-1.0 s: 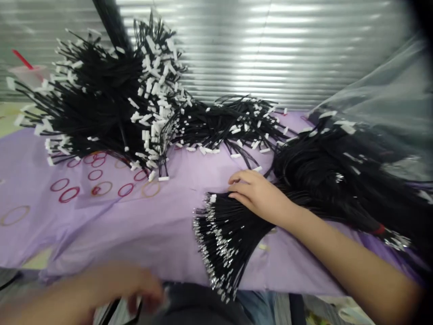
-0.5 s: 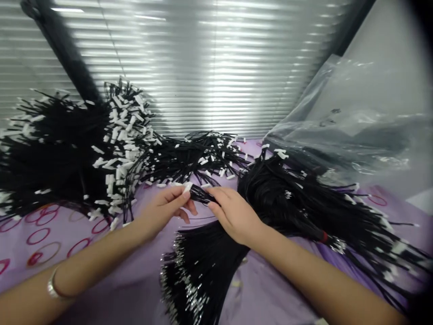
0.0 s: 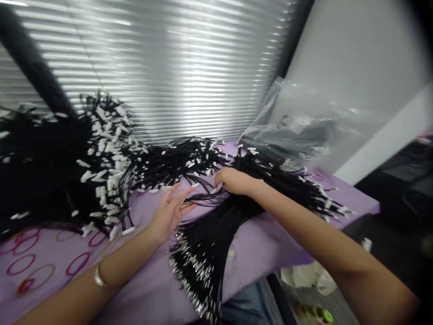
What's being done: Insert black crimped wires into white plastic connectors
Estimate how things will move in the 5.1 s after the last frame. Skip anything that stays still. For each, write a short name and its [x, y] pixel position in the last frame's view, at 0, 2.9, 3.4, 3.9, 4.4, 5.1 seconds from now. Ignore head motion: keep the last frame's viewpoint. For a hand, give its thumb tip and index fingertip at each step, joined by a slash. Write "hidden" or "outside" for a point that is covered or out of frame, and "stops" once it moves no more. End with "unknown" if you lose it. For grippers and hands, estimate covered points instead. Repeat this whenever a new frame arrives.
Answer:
left hand: [184, 195]/[181, 186] [234, 239]/[219, 201] [225, 247]/[217, 213] [225, 251]/[218, 213] [226, 261]/[222, 213] [225, 252]/[220, 215]
right hand: [215, 191]/[213, 188] [219, 203]/[212, 196] [230, 177]/[230, 174] [174, 153]/[176, 147] [172, 169]/[174, 163] [181, 177]/[185, 168]

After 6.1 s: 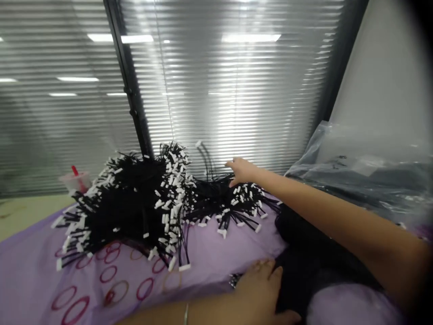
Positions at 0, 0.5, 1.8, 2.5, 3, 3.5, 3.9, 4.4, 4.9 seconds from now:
white connector with black leads: [200, 144] hidden [243, 179] [216, 236] [238, 255] [237, 259] [238, 261] stops
few black crimped wires: hidden hidden hidden hidden [253, 274] [251, 257] stops
left hand: outside/[283, 269] [232, 214]/[228, 207] [228, 169]/[239, 179] [222, 238]/[220, 232] [245, 259]/[241, 247] [242, 260]/[239, 254] [242, 261]/[243, 259] stops
right hand: [223, 169]/[227, 163] [257, 181]/[255, 180] [270, 157]/[269, 151] [250, 272]/[250, 272] [256, 275]/[255, 281] [253, 258]/[255, 266] [252, 256]/[252, 261] [253, 258]/[252, 261] [253, 260]/[252, 264]

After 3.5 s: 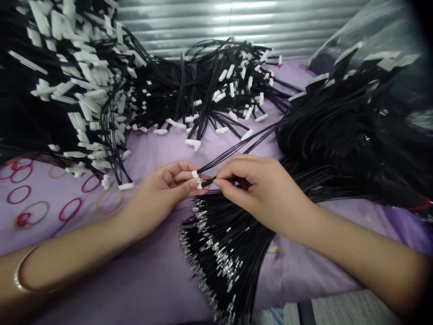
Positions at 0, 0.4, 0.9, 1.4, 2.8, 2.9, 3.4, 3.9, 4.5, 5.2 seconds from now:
left hand: [203, 181]/[202, 171] [204, 182]/[207, 177] stops
right hand: [219, 181]/[221, 191] [221, 175]/[219, 181] [221, 178]/[219, 182] [222, 181]/[219, 184] [220, 179]/[218, 184] [221, 180]/[217, 185] [217, 181]/[215, 184] [215, 181]/[213, 186] [223, 182]/[219, 188] [221, 183]/[223, 191]

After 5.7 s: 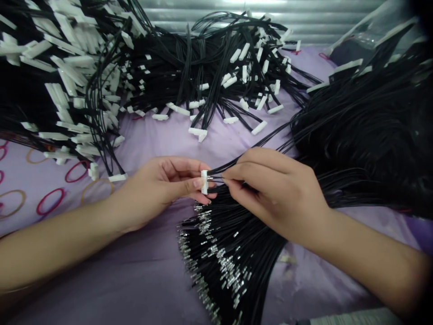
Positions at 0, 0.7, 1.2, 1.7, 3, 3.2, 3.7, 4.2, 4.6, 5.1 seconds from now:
white connector with black leads: [204, 181] [205, 182] [205, 182] [206, 184] [201, 172] [200, 173] [201, 174] stops
left hand: [210, 184]/[216, 176] [210, 185]/[214, 177] [210, 184]/[212, 175] [214, 185]/[214, 177] [207, 171]/[208, 164] [207, 174]/[209, 167] [209, 175]/[213, 168] [208, 176]/[213, 168] [208, 176]/[212, 167] [207, 177]/[209, 168]
right hand: [230, 180]/[225, 183] [228, 181]/[225, 188] [226, 182]/[222, 187] [223, 182]/[220, 187] [227, 189]/[221, 194] [229, 183]/[222, 188] [232, 179]/[229, 185] [232, 177]/[232, 185] [229, 182]/[229, 186] [224, 187]/[225, 192]

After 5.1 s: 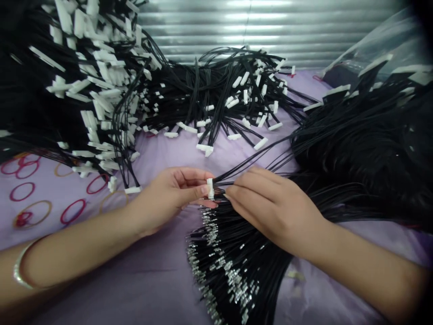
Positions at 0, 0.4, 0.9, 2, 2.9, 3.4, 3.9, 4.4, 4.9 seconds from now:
few black crimped wires: [225, 191] [220, 193] [227, 189] [228, 187] [224, 189] [222, 188] [223, 191] [240, 193] [232, 193]
left hand: [215, 190]/[216, 181] [219, 194]/[222, 188] [217, 186]/[220, 181] [215, 188]/[219, 181] [216, 192]/[221, 182] [213, 184]/[217, 176] [216, 189]/[219, 180] [215, 187]/[218, 179] [217, 191]/[220, 183]
right hand: [230, 199]/[231, 204] [225, 202]/[223, 202] [227, 201]/[225, 197] [232, 189]/[234, 193] [226, 193]/[224, 194] [225, 208]/[223, 193] [227, 195]/[219, 188] [244, 201]/[240, 202] [236, 194]/[237, 199]

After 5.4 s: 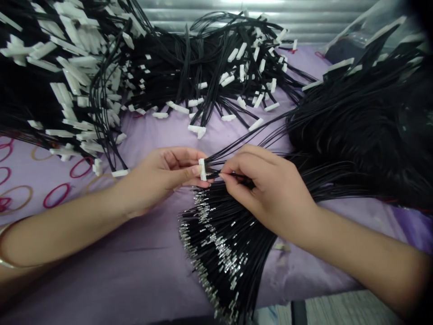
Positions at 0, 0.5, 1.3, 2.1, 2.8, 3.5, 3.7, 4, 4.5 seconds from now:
right hand: [227, 175]/[226, 181] [226, 176]/[228, 182] [224, 176]/[228, 184] [220, 177]/[223, 184] [220, 175]/[219, 180] [220, 173]/[218, 180] [220, 172]/[218, 178] [218, 174]/[216, 177] [221, 176]/[223, 181]

